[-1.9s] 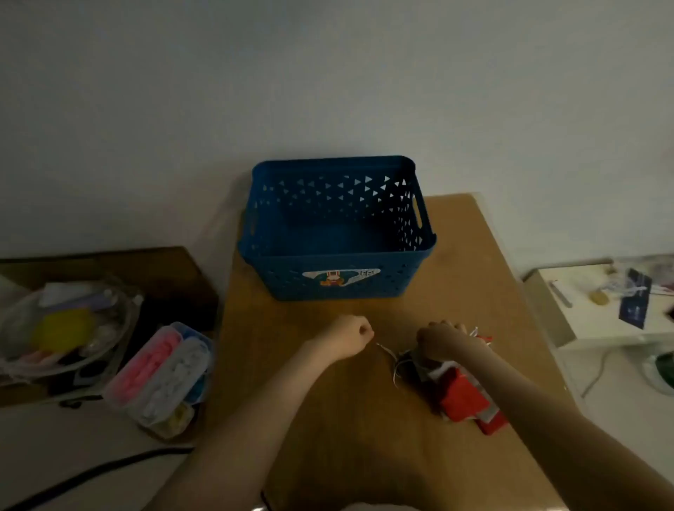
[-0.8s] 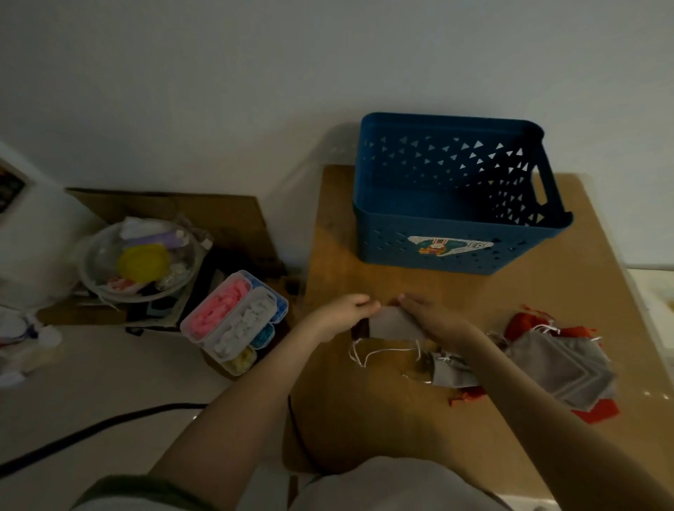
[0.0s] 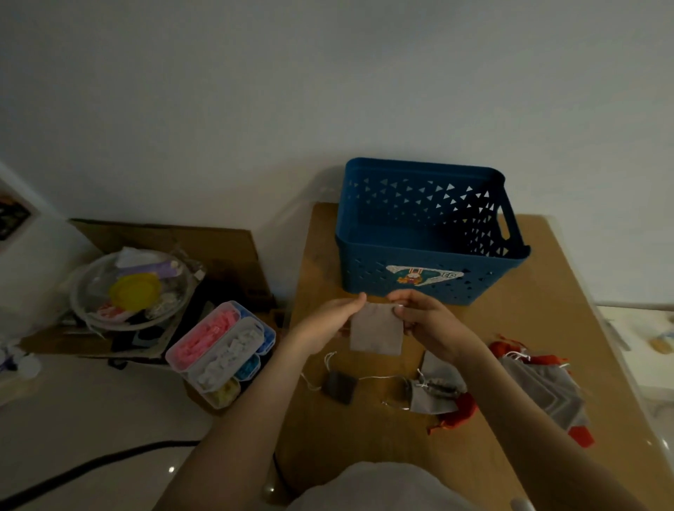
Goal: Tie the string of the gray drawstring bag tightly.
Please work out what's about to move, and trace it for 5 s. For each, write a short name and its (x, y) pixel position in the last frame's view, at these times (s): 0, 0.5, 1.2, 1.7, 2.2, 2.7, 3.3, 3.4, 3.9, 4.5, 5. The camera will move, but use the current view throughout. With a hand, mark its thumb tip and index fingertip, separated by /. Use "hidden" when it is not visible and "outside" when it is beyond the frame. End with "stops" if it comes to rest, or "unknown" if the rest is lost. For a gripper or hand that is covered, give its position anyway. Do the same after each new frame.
light gray drawstring bag: (377, 329) (370, 321) (366, 294) (367, 313) (402, 343) (373, 330) (378, 320) (375, 317) (388, 336) (390, 329) (372, 301)
left hand: (367, 293)/(370, 308) (360, 283)/(367, 300) (327, 287)/(333, 295) (356, 298)/(362, 296) (393, 309)/(403, 315) (378, 280)/(383, 302) (370, 282)/(378, 292) (371, 284)/(378, 291) (372, 290)/(370, 286) (367, 285)/(375, 291) (354, 286)/(362, 303)
right hand: (394, 312)/(386, 301) (405, 297)/(402, 308) (421, 302)/(416, 319) (412, 303)/(408, 303) (377, 281)/(382, 282) (383, 290)/(382, 295) (372, 309)/(368, 295) (376, 306)/(371, 293) (379, 297)/(368, 289) (391, 280)/(385, 287) (419, 281)/(409, 285)

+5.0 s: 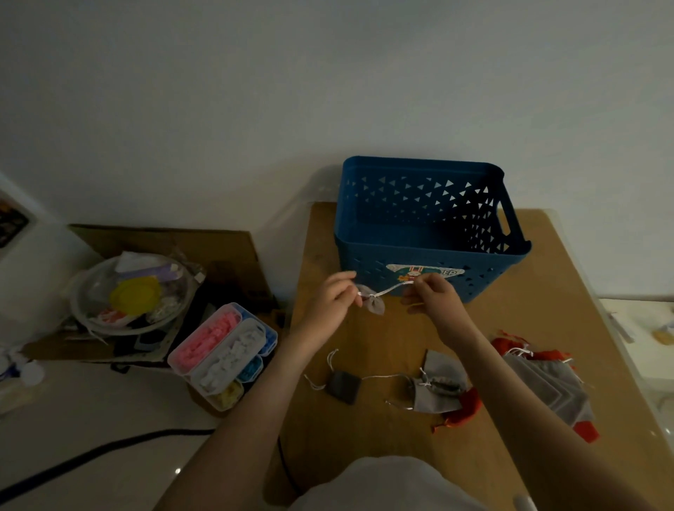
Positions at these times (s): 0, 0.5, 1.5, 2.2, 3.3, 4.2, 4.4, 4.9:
light gray drawstring bag: (372, 301) (365, 341) (389, 316) (377, 315) (372, 324) (372, 316) (376, 316) (386, 315)
left hand: (354, 286)/(362, 304) (373, 280)/(369, 294) (381, 279)/(393, 284) (380, 283)/(384, 285) (370, 288)/(383, 296) (369, 276)/(375, 286) (368, 282)/(377, 287) (380, 283)/(389, 285)
right hand: (419, 280)/(409, 284) (372, 305)/(367, 309) (392, 281)/(380, 272) (390, 281)/(381, 273) (382, 298)/(378, 294) (380, 281)/(379, 281) (385, 282)/(381, 283) (385, 274)/(381, 276)

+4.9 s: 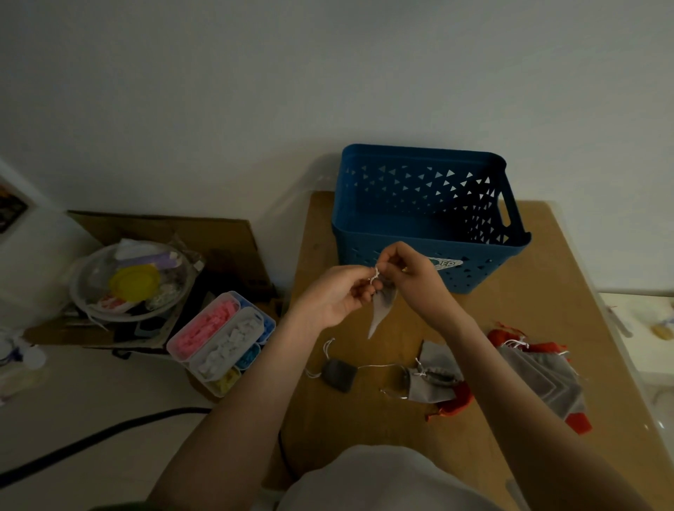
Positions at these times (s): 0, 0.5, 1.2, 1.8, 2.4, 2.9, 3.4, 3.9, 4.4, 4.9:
light gray drawstring bag: (381, 305) (380, 310) (387, 298) (382, 303) (385, 307) (366, 299) (362, 311) (361, 305) (367, 306) (368, 309)
left hand: (376, 273)/(384, 275) (379, 263)/(388, 264) (373, 266)/(382, 276) (374, 271)/(377, 286) (375, 274)/(379, 287) (361, 255)/(373, 260) (367, 269)/(377, 277) (362, 269)/(373, 282) (374, 272)/(380, 282) (365, 269)/(375, 280)
right hand: (381, 264)/(377, 266) (377, 276)/(368, 275) (385, 263)/(377, 267) (371, 273)/(364, 273) (373, 265)/(371, 269) (386, 273)/(383, 278) (378, 278)/(382, 288) (373, 282)/(368, 280) (377, 277)/(377, 277) (371, 274)/(369, 269)

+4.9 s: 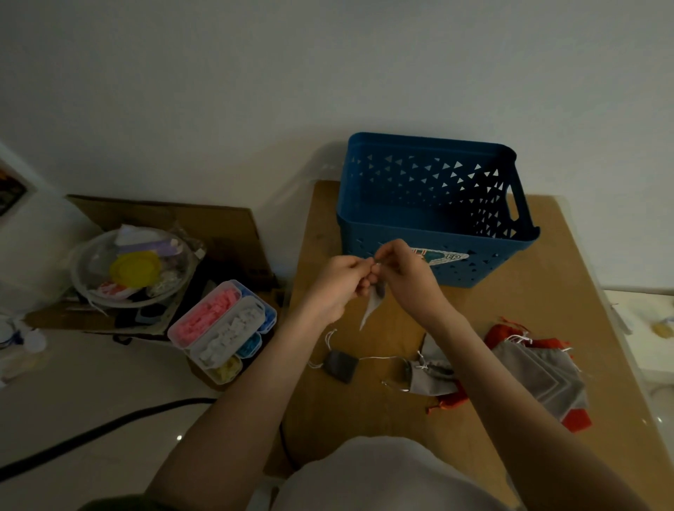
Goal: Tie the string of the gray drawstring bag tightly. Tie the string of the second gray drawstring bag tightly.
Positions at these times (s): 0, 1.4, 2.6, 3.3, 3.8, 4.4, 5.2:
light gray drawstring bag: (373, 301) (387, 315) (374, 297) (376, 270) (372, 281) (374, 266) (370, 285)
gray drawstring bag: (434, 351) (434, 351) (434, 351) (434, 351) (434, 351) (434, 351) (434, 371)
left hand: (371, 261)/(380, 272) (379, 283)/(379, 282) (373, 264)/(367, 254) (365, 273)/(367, 278) (371, 280)/(369, 281) (363, 282)/(365, 269) (377, 319)/(380, 317)
right hand: (376, 266)/(375, 261) (377, 283)/(372, 292) (375, 273)/(373, 275) (385, 273)/(380, 272) (377, 268)/(375, 268) (393, 285)/(395, 276) (435, 356)/(442, 353)

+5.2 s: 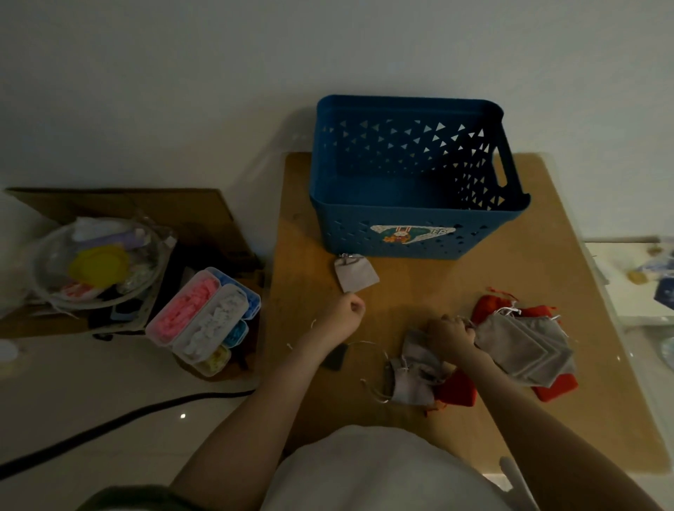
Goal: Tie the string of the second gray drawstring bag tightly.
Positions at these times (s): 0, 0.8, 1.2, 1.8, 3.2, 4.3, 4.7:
gray drawstring bag: (424, 350) (368, 313) (377, 316) (357, 319) (370, 304) (363, 314) (360, 304)
left hand: (363, 305)/(367, 302) (357, 295)/(359, 288) (365, 290)/(366, 294) (332, 292)/(336, 300) (361, 262)/(371, 277) (349, 263)/(350, 264) (347, 256)/(344, 249)
right hand: (425, 334)/(431, 329) (378, 291)/(379, 289) (378, 284)/(373, 283) (377, 292)/(372, 298) (359, 274)/(354, 268) (364, 275)/(357, 283) (357, 279)/(355, 282)

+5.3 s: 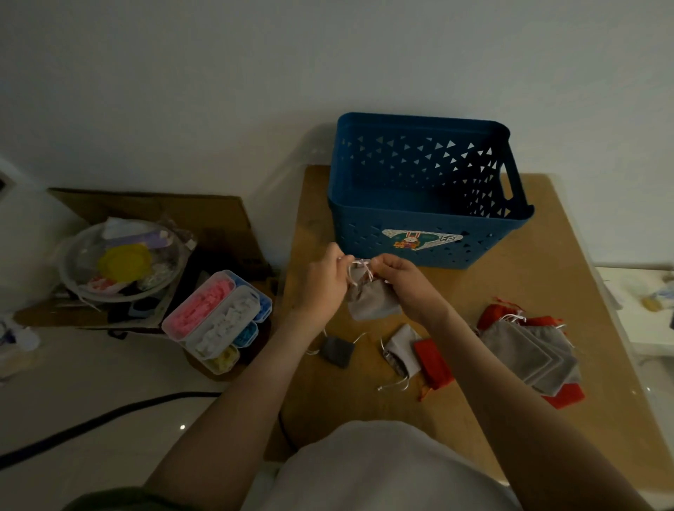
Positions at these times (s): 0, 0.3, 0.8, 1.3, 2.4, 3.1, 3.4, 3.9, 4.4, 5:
gray drawstring bag: (372, 298) (356, 262) (378, 289) (368, 317) (377, 288) (369, 291) (359, 278) (358, 278) (359, 294) (365, 288)
left hand: (348, 252)/(346, 261) (322, 261)/(330, 273) (349, 246)/(363, 258) (353, 249)/(355, 266) (361, 260)/(372, 265) (350, 254)/(359, 264) (353, 254)/(365, 258) (353, 259)/(360, 249) (358, 252)/(356, 253) (350, 254)/(360, 259)
right hand: (371, 261)/(367, 271) (400, 258)/(394, 264) (388, 251)/(382, 250) (352, 280)/(350, 280) (365, 250)/(366, 255) (356, 255)/(354, 264) (359, 271)/(356, 274) (362, 273)/(364, 275) (364, 250)/(359, 262) (357, 260)/(355, 252)

